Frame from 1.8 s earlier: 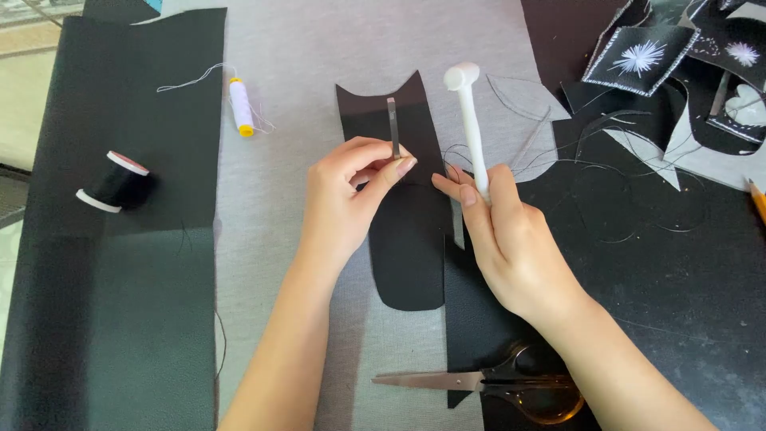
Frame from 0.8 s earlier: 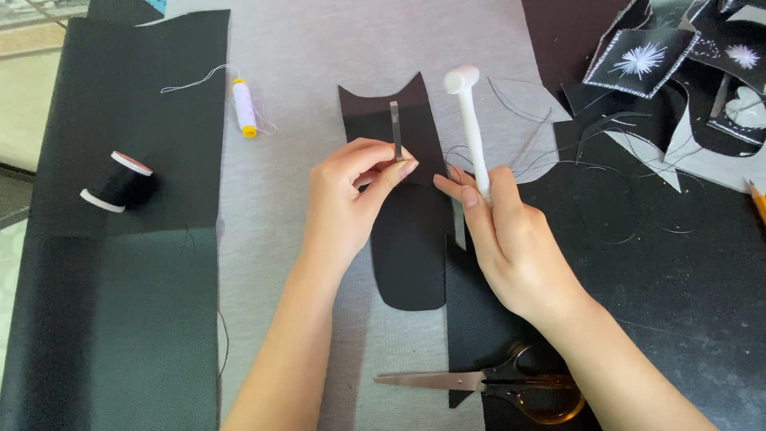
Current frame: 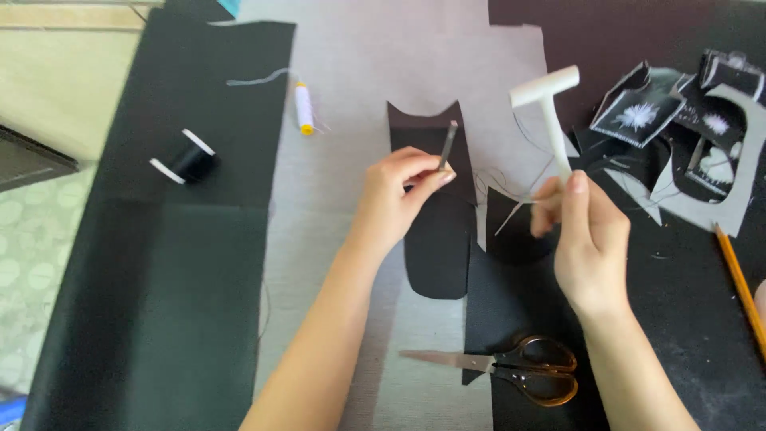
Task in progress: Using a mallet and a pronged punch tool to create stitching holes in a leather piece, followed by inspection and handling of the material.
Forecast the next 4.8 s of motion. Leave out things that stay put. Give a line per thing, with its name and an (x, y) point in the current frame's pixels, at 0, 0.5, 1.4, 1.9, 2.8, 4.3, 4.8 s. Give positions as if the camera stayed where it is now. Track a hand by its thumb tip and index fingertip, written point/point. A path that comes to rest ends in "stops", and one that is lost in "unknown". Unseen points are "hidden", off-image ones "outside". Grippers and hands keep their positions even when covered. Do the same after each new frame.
white mallet: (553, 128) (539, 113) (587, 98) (616, 93) (522, 142) (604, 102) (664, 70)
right hand: (581, 177)/(538, 201) (566, 200)/(546, 207) (640, 180)/(604, 229) (663, 175)/(613, 228) (556, 226)/(541, 220) (648, 196)/(603, 247) (692, 178)/(624, 234)

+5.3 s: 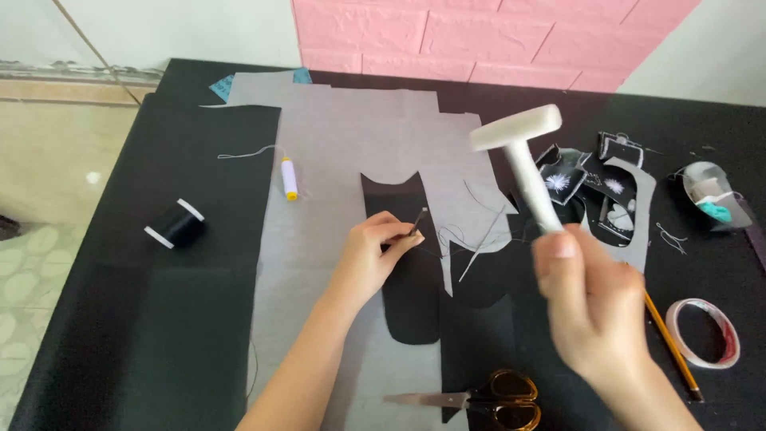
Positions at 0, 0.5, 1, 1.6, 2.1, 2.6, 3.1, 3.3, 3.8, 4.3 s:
white mallet: (528, 176) (480, 196) (446, 205) (452, 203) (459, 202) stops
metal pronged punch: (418, 223) (410, 218) (387, 202) (391, 210) stops
left hand: (419, 239)/(417, 241) (419, 235)/(419, 227) (405, 223)/(404, 217) (405, 231)/(405, 227) (408, 232)/(405, 231) (409, 234)/(407, 229) (409, 234)/(407, 228) (408, 234)/(406, 230) stops
right hand: (565, 242)/(544, 283) (469, 244)/(452, 248) (449, 247)/(443, 262) (452, 247)/(457, 263) (454, 245)/(466, 264) stops

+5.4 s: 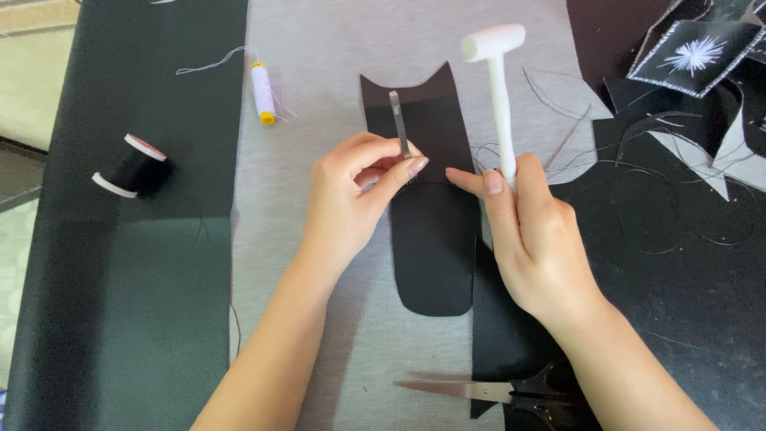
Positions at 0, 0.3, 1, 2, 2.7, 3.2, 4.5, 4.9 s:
white mallet: (500, 102) (500, 101) (498, 101) (551, 67) (523, 82) (522, 84) (509, 96) (500, 108)
metal pronged punch: (400, 131) (399, 131) (401, 131) (405, 143) (411, 146) stops
left hand: (421, 164)/(418, 157) (420, 163)/(417, 158) (421, 163)/(415, 161) (417, 169)/(416, 166) (420, 172)/(423, 171) (422, 177)/(426, 172) stops
right hand: (491, 178)/(514, 206) (491, 178)/(514, 205) (491, 178)/(514, 205) (600, 161)/(562, 194) (578, 213)/(560, 207) (568, 210)/(551, 214) (578, 210)/(553, 241) (586, 214)/(559, 250)

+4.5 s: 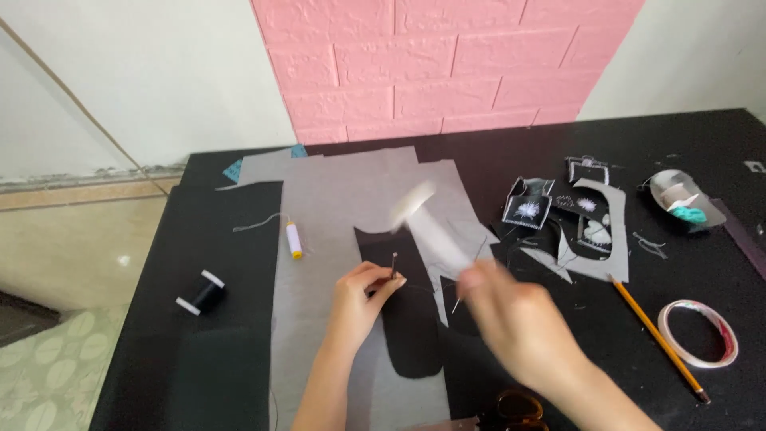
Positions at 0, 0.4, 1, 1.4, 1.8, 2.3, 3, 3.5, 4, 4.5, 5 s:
white mallet: (436, 237) (433, 242) (445, 228) (420, 258) (461, 232) (452, 232) (441, 254) (414, 245) (418, 234) (428, 231) (419, 247)
metal pronged punch: (393, 268) (393, 265) (394, 269) (394, 267) (395, 267) (396, 268) (394, 268) (379, 255) (366, 253) (350, 247) (353, 247)
left hand: (402, 281)/(402, 278) (402, 280)/(402, 278) (402, 278)/(403, 277) (403, 280)/(402, 280) (401, 279)/(404, 277) (402, 279)/(404, 280) (402, 281)/(401, 281) (395, 269)/(390, 262) (386, 258)/(381, 254) (367, 249)/(366, 242) (366, 250)/(372, 248)
right hand: (471, 281)/(468, 300) (474, 281)/(470, 302) (481, 283)/(478, 293) (454, 300)/(465, 314) (496, 294)/(480, 301) (491, 288)/(474, 307) (471, 292)/(469, 314) (408, 287)/(429, 280) (418, 276)/(438, 286) (422, 274)/(440, 283) (423, 290)/(433, 296)

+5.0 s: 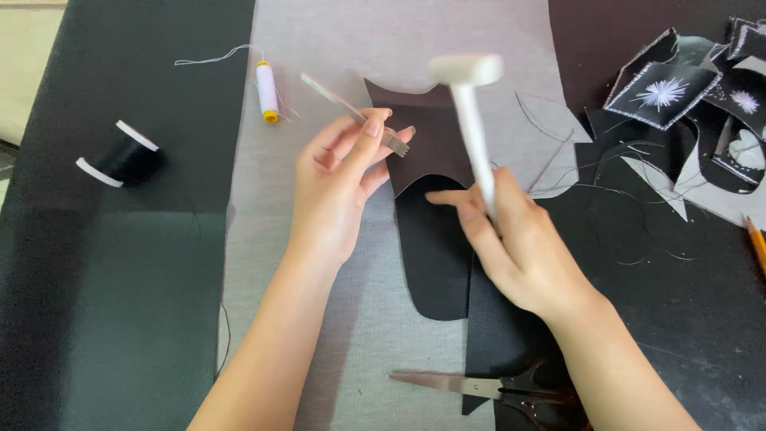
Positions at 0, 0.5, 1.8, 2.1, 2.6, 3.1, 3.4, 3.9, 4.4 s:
white mallet: (473, 129) (447, 148) (555, 96) (557, 98) (513, 105) (556, 99) (560, 101) (565, 101) (547, 101)
metal pronged punch: (356, 115) (356, 115) (362, 117) (359, 99) (400, 117) (407, 144) (404, 137) (397, 131) (352, 118)
black leather piece with pointed corners: (419, 134) (417, 137) (438, 133) (437, 130) (422, 136) (488, 109) (485, 111) (483, 110) (419, 161)
rounded black leather piece: (436, 247) (436, 247) (436, 247) (436, 247) (436, 247) (436, 247) (442, 244) (446, 243) (450, 254)
left hand: (378, 123)/(389, 122) (379, 122)/(393, 122) (382, 130)/(394, 131) (362, 129)/(374, 152) (419, 153)/(424, 151) (404, 189)/(390, 185) (418, 187)/(383, 184) (416, 186)/(377, 180) (376, 135)/(345, 166)
right hand: (466, 204)/(477, 215) (446, 217)/(476, 221) (491, 167)/(531, 179) (495, 168)/(530, 179) (466, 185)/(507, 182) (499, 179)/(531, 175) (497, 181)/(531, 172) (506, 182)/(535, 175) (512, 162)/(527, 185)

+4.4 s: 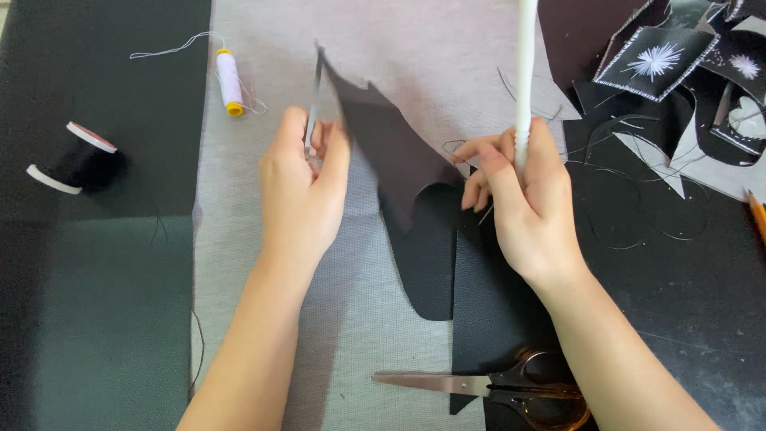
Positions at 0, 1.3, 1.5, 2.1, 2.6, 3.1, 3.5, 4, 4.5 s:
white mallet: (524, 74) (517, 82) (520, 80) (518, 79) (530, 76) (484, 87) (514, 73) (506, 77) (506, 79)
metal pronged punch: (315, 105) (299, 96) (310, 96) (336, 112) (354, 123) (321, 80) (367, 127) (373, 137) (378, 136)
black leather piece with pointed corners: (390, 148) (401, 121) (409, 114) (417, 122) (408, 128) stops
left hand: (343, 123)/(311, 158) (362, 158)/(315, 143) (371, 149)/(325, 145) (381, 165)/(324, 163) (395, 176)/(335, 173) (332, 111)/(354, 94) (395, 151)/(389, 137) (404, 158)/(391, 153) (406, 160)/(397, 147)
right hand: (490, 144)/(507, 168) (455, 170)/(504, 167) (460, 169)/(503, 165) (465, 165)/(505, 166) (465, 161)/(497, 151) (444, 190)/(469, 192) (472, 164)/(491, 176) (468, 168)/(494, 177) (469, 170)/(494, 177)

